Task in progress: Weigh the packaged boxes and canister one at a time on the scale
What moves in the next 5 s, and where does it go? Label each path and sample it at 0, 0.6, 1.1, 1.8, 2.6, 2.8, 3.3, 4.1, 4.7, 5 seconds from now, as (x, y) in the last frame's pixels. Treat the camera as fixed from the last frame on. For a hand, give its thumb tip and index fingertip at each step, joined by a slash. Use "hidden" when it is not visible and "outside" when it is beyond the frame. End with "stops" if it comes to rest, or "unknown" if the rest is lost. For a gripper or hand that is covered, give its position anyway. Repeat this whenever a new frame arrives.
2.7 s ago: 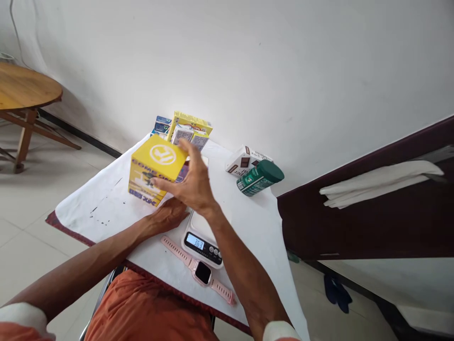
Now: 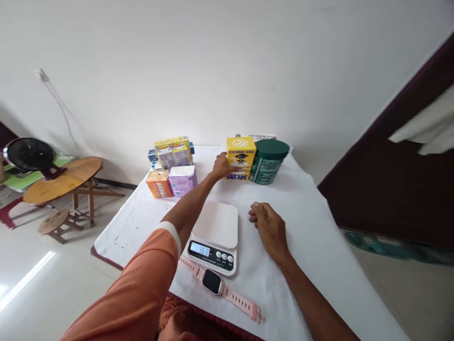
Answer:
purple tissue pack: (183, 180) (183, 180) (189, 177) (214, 206) (248, 124) (251, 128) stops
orange wrapped pack: (160, 184) (160, 184) (160, 184) (160, 184) (160, 184) (160, 184) (160, 184) (159, 182) (215, 210) (216, 210)

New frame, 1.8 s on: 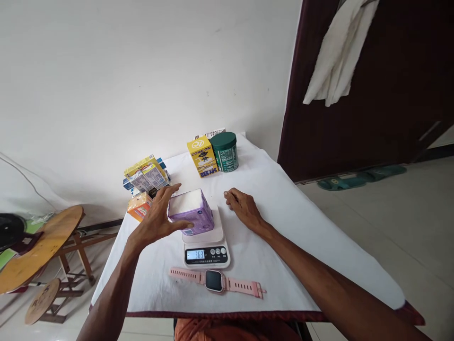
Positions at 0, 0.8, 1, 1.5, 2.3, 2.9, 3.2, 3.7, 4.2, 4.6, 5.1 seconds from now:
purple tissue pack: (191, 212) (195, 132) (201, 134) stops
orange wrapped pack: (139, 207) (139, 207) (139, 207) (139, 207) (141, 209) (192, 215) (193, 215) (194, 212) (237, 167) (247, 164) (251, 154)
left hand: (191, 222)/(184, 186) (191, 145)/(189, 125) (199, 146)/(199, 128) (202, 174)/(193, 155) (149, 209)/(127, 203) (199, 223)/(174, 198) (200, 227)/(172, 197) (197, 216)/(178, 195) (238, 173)/(226, 154) (252, 175)/(238, 152) (198, 193)/(190, 173)
right hand: (225, 192)/(229, 202) (226, 192)/(231, 203) (226, 192)/(230, 202) (223, 196)/(228, 205) (222, 199)/(226, 204) (224, 197)/(227, 203) (224, 197)/(226, 202) (220, 201)/(223, 201) (239, 186)/(248, 168) (242, 180)/(255, 165) (248, 164)/(261, 155)

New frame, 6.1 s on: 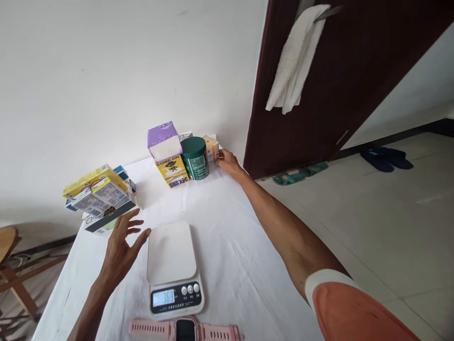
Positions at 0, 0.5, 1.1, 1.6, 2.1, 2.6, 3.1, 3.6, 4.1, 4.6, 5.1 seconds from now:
small white and grey box: (89, 204) (89, 204) (89, 204) (92, 206) (113, 231) (146, 248) (178, 188) (186, 179) stops
small yellow-topped box: (109, 193) (109, 193) (109, 193) (109, 193) (109, 193) (109, 193) (109, 193) (109, 193) (109, 193) (110, 198) (149, 247)
left hand: (147, 229)/(139, 211) (104, 245)/(96, 238) (91, 200)/(74, 188) (97, 208)/(87, 196) (110, 235)/(103, 221) (149, 257)/(143, 235) (175, 189)/(172, 180) (183, 178)/(178, 169) (115, 193)/(102, 180) (104, 196)/(103, 187) (148, 243)/(147, 232)
right hand: (214, 163)/(213, 154) (198, 203)/(203, 198) (186, 218)/(191, 214) (188, 219)/(190, 216) stops

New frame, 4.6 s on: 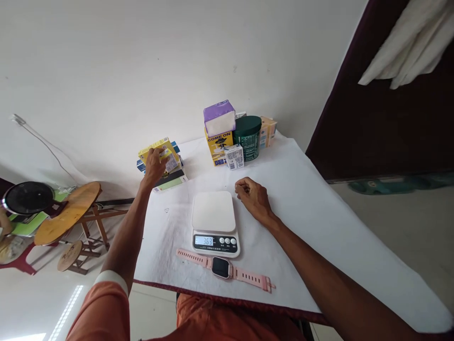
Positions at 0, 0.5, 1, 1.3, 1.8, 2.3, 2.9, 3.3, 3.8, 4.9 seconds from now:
small yellow-topped box: (170, 161) (204, 193) (208, 196) (210, 186) (223, 158) (219, 161) stops
flat black and white box: (172, 175) (172, 175) (172, 175) (172, 175) (172, 175) (172, 175) (172, 175) (174, 173) (164, 178) (201, 201)
left hand: (167, 158)/(166, 152) (203, 190)/(203, 183) (208, 201)/(204, 182) (208, 181)/(205, 175) (218, 157)/(218, 152) (189, 159)/(186, 148) (171, 173)/(166, 161) (172, 185)/(169, 166) (165, 186)/(150, 177) (187, 206)/(184, 195)

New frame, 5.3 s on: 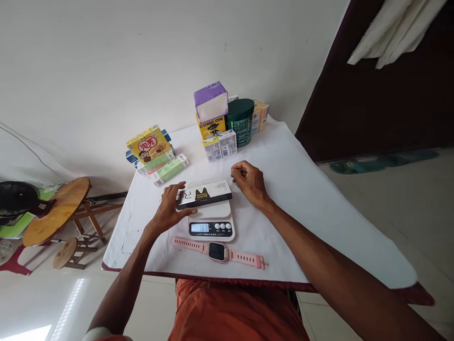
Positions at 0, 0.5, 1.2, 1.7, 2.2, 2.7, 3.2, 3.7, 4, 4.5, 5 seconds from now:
flat black and white box: (205, 194) (224, 170) (243, 151) (237, 158) stops
light green toothpaste box: (170, 170) (170, 170) (170, 170) (170, 170) (172, 168) (198, 188) (201, 194) (211, 174) (239, 146) (234, 151) (234, 151)
left hand: (195, 208)/(189, 185) (210, 179)/(208, 170) (227, 161)/(224, 153) (165, 181)/(157, 171) (169, 179)/(165, 167) (186, 201)/(183, 185) (192, 207)/(188, 179) (201, 187)/(199, 172) (226, 158)/(223, 145) (190, 147)/(183, 132) (146, 148)/(142, 140)
right hand: (232, 170)/(232, 172) (262, 156)/(261, 155) (239, 164)/(238, 164) (225, 174)/(225, 180) (221, 175)/(229, 186) (230, 162)/(234, 174) (249, 150)/(246, 163) (266, 148)/(260, 158) (266, 148)/(259, 158) (260, 151)/(256, 160) (256, 155)/(253, 163)

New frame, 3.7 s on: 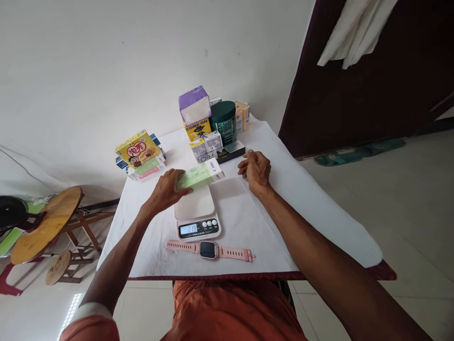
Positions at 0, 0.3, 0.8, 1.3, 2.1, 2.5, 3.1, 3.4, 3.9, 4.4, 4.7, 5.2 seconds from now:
light green toothpaste box: (199, 175) (224, 147) (220, 152) stops
yellow snack box with red logo: (137, 150) (137, 150) (137, 150) (140, 151) (183, 190) (181, 188) (210, 130) (212, 132) stops
blue toothpaste box: (120, 162) (120, 162) (120, 162) (120, 162) (120, 162) (120, 162) (120, 162) (120, 162) (120, 162) (120, 162) (141, 151) (132, 144)
left hand: (190, 188)/(188, 174) (213, 159)/(210, 147) (177, 151)/(169, 137) (135, 153)/(130, 146) (177, 195)/(173, 177) (172, 189)/(168, 178) (201, 130)/(195, 122) (204, 133)/(196, 118) (192, 138)/(182, 123) (133, 169)/(123, 163) (143, 154)/(132, 145) (133, 160)/(126, 153)
right hand: (247, 147)/(243, 157) (248, 148)/(243, 157) (243, 151)/(241, 159) (240, 154)/(238, 162) (241, 153)/(237, 161) (241, 153)/(238, 162) (240, 150)/(238, 161) (239, 150)/(237, 161) (230, 154)/(231, 166) (209, 174)/(214, 196) (207, 177)/(211, 199) (209, 173)/(211, 193)

